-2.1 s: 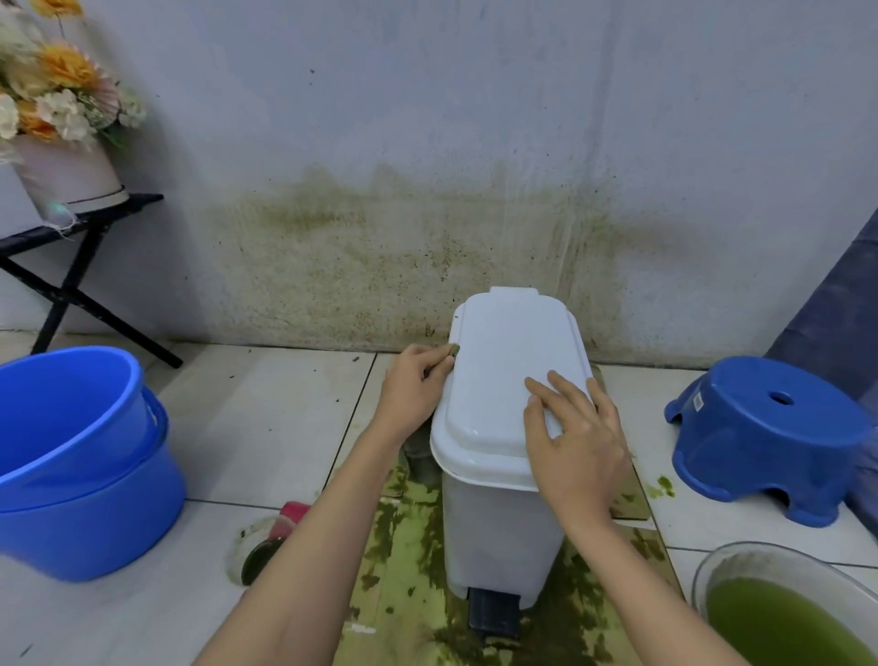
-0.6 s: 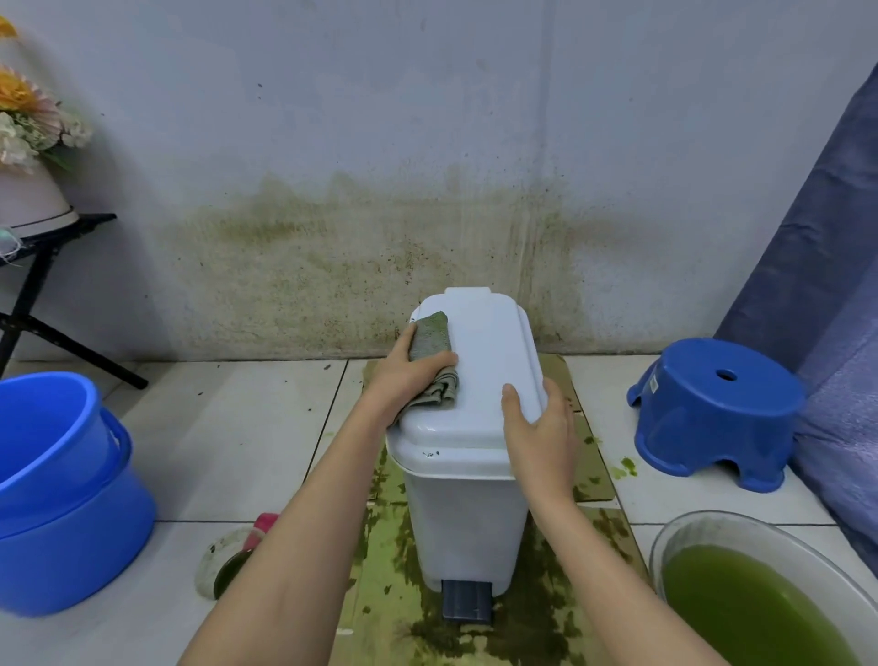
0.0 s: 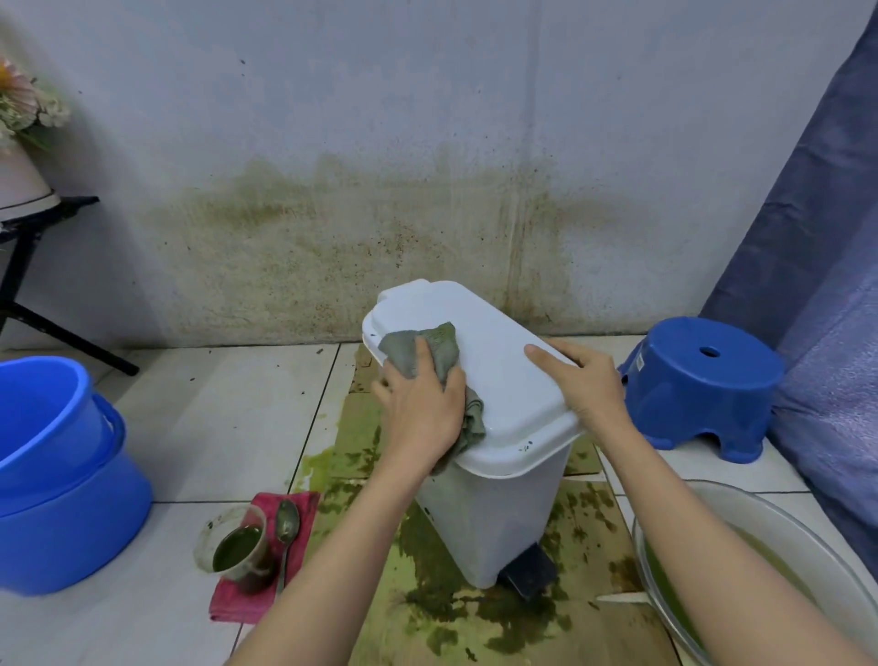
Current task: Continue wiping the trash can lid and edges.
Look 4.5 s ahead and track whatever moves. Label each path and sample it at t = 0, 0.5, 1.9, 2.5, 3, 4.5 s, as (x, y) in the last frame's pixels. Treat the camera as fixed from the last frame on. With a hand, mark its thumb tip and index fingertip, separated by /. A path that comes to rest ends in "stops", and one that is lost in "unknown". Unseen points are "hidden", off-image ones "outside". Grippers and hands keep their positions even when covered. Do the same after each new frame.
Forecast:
gray pedal trash can with white lid: (480, 433) (482, 436) (475, 423) (444, 445) stops
gray-green cleaning cloth: (435, 384) (488, 455) (413, 377) (424, 410) (456, 397) (439, 440)
left hand: (450, 364)/(417, 331) (471, 477)/(471, 452) (409, 312)/(377, 309) (389, 350)/(319, 366) (458, 357)/(446, 324) (457, 470)/(441, 427)
right hand: (528, 347)/(534, 342) (548, 345)/(547, 351) (482, 379)/(532, 340) (416, 379)/(443, 366) (497, 315)/(492, 322) (491, 356)/(496, 332)

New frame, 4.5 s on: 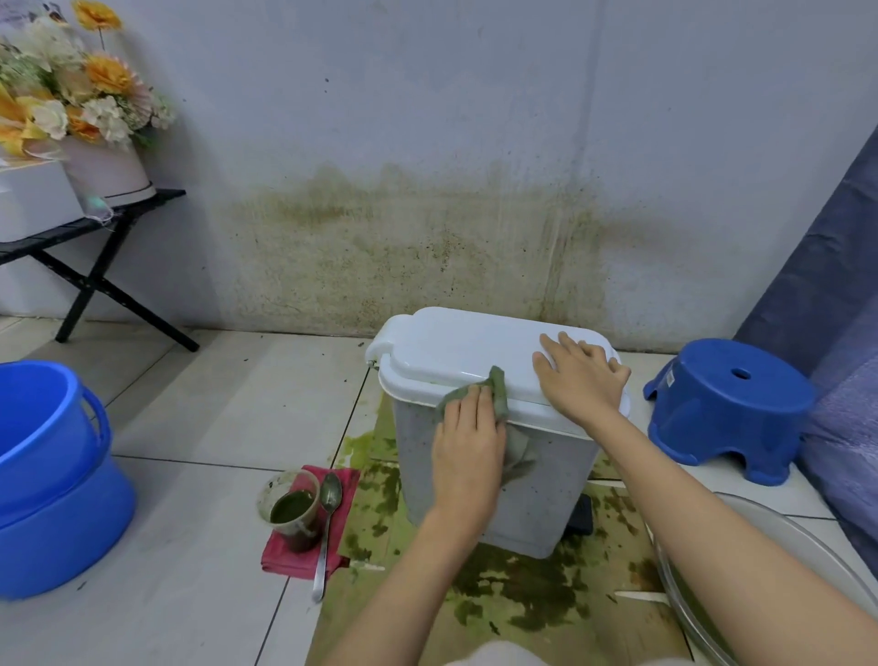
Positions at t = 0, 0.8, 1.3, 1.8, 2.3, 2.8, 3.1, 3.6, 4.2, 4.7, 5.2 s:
gray-green cleaning cloth: (490, 422) (491, 409) (528, 405) (551, 414) (382, 401) (418, 403) (380, 404) (378, 416) (375, 403) (520, 456) (475, 446)
left hand: (504, 449)/(493, 410) (469, 454)/(482, 405) (527, 439)/(539, 414) (545, 451)/(571, 418) (383, 427)/(400, 391) (407, 448)/(418, 401) (367, 376)/(372, 358) (374, 374)/(381, 348) (367, 355)/(377, 359) (513, 437)/(526, 410) (469, 426)/(472, 407)
right hand: (540, 353)/(543, 333) (566, 353)/(544, 338) (567, 343)/(545, 339) (576, 332)/(554, 337) (573, 343)/(554, 342) (555, 353)/(558, 340) stops

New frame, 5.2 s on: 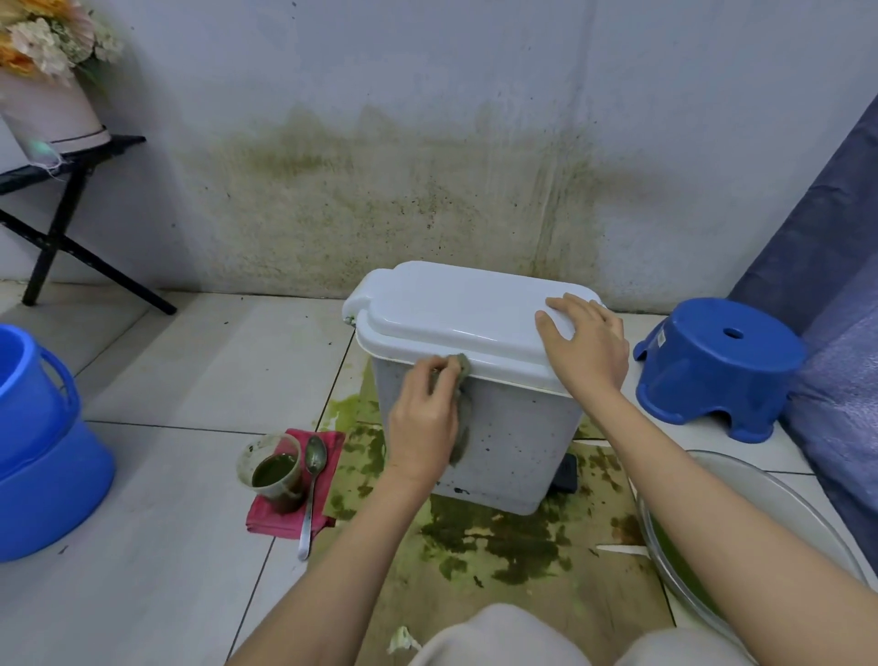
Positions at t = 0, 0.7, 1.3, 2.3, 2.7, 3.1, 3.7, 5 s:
gray-green cleaning cloth: (457, 408) (451, 399) (375, 406) (392, 417) (450, 439) (501, 436) (573, 461) (558, 373)
left hand: (451, 387)/(454, 368) (442, 369)/(451, 353) (366, 379)/(371, 372) (374, 376)/(373, 362) (447, 387)/(444, 374) (508, 386)/(501, 385) (585, 409)/(581, 410) (581, 364)/(570, 334)
right hand: (544, 310)/(551, 297) (545, 313)/(552, 301) (546, 315)/(552, 302) (548, 316)/(553, 302) (545, 315)/(551, 303) (570, 292)/(551, 292) (598, 289)/(555, 298) (652, 292)/(591, 290)

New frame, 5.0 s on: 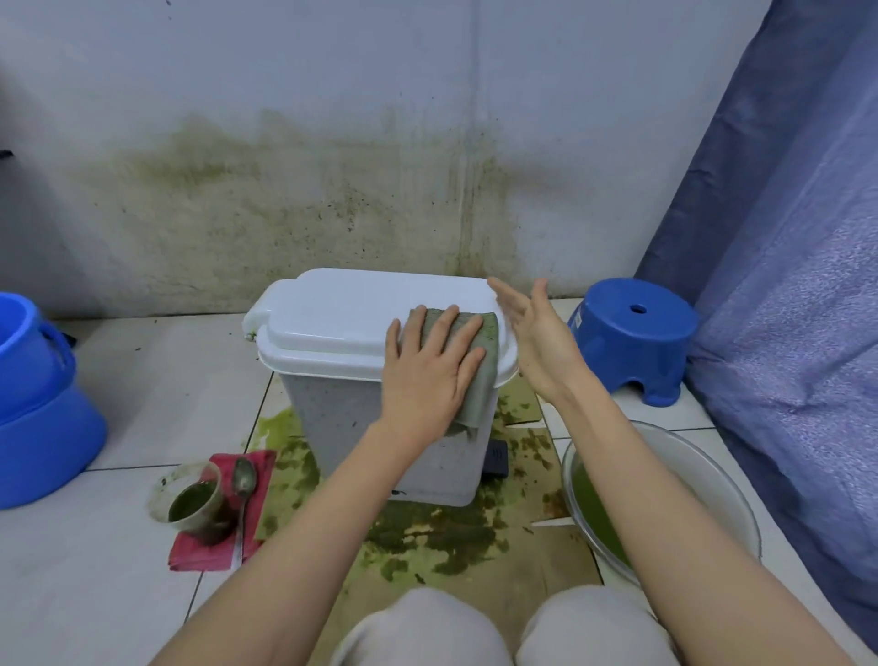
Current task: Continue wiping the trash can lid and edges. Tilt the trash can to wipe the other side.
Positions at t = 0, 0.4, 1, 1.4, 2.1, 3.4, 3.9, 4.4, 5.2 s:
gray pedal trash can with white lid: (386, 383) (386, 383) (386, 383) (386, 383) (386, 383) (391, 390) (400, 368) (404, 357) (408, 351)
gray-green cleaning cloth: (460, 364) (453, 362) (478, 358) (492, 346) (489, 372) (424, 350) (378, 297) (364, 329) (379, 340)
left hand: (477, 353)/(470, 325) (427, 314)/(426, 292) (459, 340)/(422, 306) (466, 333)/(417, 285) (470, 337)/(415, 292) (392, 306)/(374, 270) (428, 308)/(395, 268) (428, 318)/(407, 315) (406, 346)/(379, 313)
right hand: (536, 278)/(484, 281) (441, 345)/(483, 309) (513, 325)/(494, 333) (532, 315)/(506, 329) (515, 361)/(490, 372) (482, 267)/(475, 280) (452, 273)/(444, 272) (452, 248)/(449, 257) (453, 235)/(449, 245)

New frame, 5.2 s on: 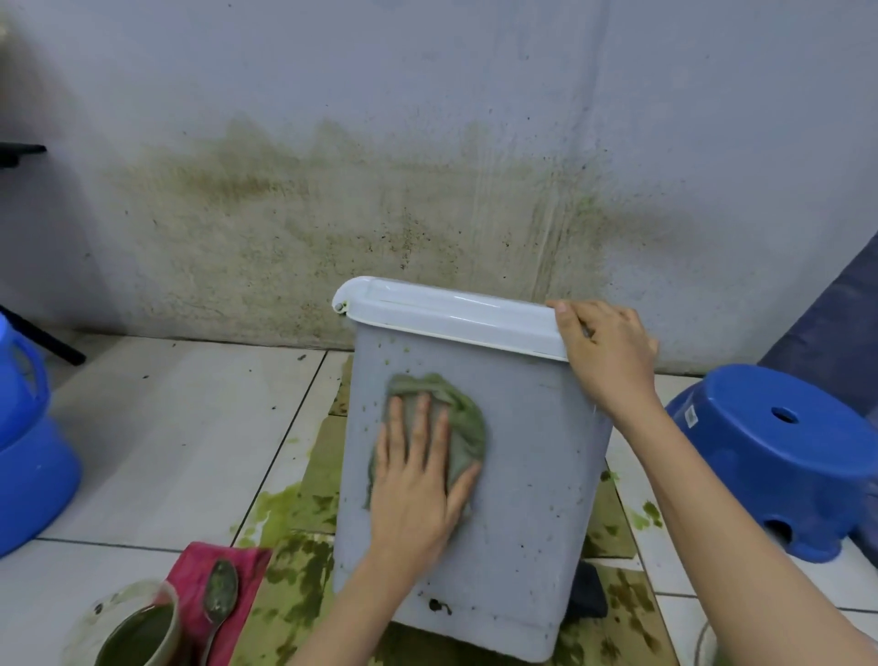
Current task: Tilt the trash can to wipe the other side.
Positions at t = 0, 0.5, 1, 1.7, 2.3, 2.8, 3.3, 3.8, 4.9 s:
gray-green cleaning cloth: (432, 439) (440, 372) (400, 369) (409, 451) (386, 511) (383, 403) (411, 570) (416, 592) (373, 474)
left hand: (472, 455)/(437, 397) (440, 383)/(439, 354) (440, 391)/(409, 335) (456, 477)/(430, 425) (418, 505)/(394, 483) (437, 383)/(399, 337) (446, 601)/(466, 552) (423, 607)/(428, 543) (375, 468)/(349, 440)
right hand: (564, 300)/(550, 311) (566, 303)/(552, 310) (560, 303)/(557, 328) (555, 296)/(559, 309) (556, 299)/(552, 324) (555, 300)/(551, 315) (554, 309)/(550, 322) (558, 306)/(554, 324) (556, 303)/(559, 314)

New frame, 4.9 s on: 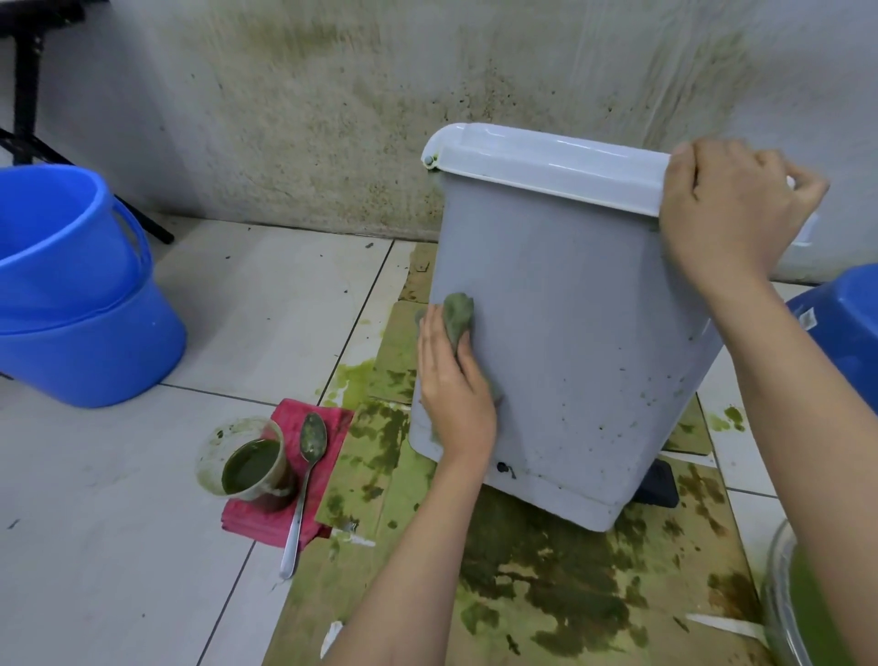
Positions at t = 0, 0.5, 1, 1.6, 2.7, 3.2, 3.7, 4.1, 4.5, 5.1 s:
gray-green cleaning cloth: (458, 341) (461, 333) (456, 431) (453, 421) (448, 457) (453, 452) (518, 517) (553, 538) (543, 341) (581, 367)
left hand: (460, 334)/(434, 307) (484, 313)/(453, 278) (488, 425)/(439, 401) (472, 404)/(433, 359) (440, 449)/(417, 430) (454, 451)/(431, 436) (535, 585)/(523, 504) (587, 613)/(590, 531) (591, 356)/(593, 305) (622, 384)/(644, 330)
right hand: (705, 140)/(697, 165) (705, 144)/(702, 164) (703, 150)/(702, 172) (702, 151)/(702, 170) (700, 154)/(704, 164) (699, 155)/(698, 166) (709, 156)/(704, 172) (706, 155)/(701, 165) (701, 160)/(685, 186) (728, 161)/(700, 158)

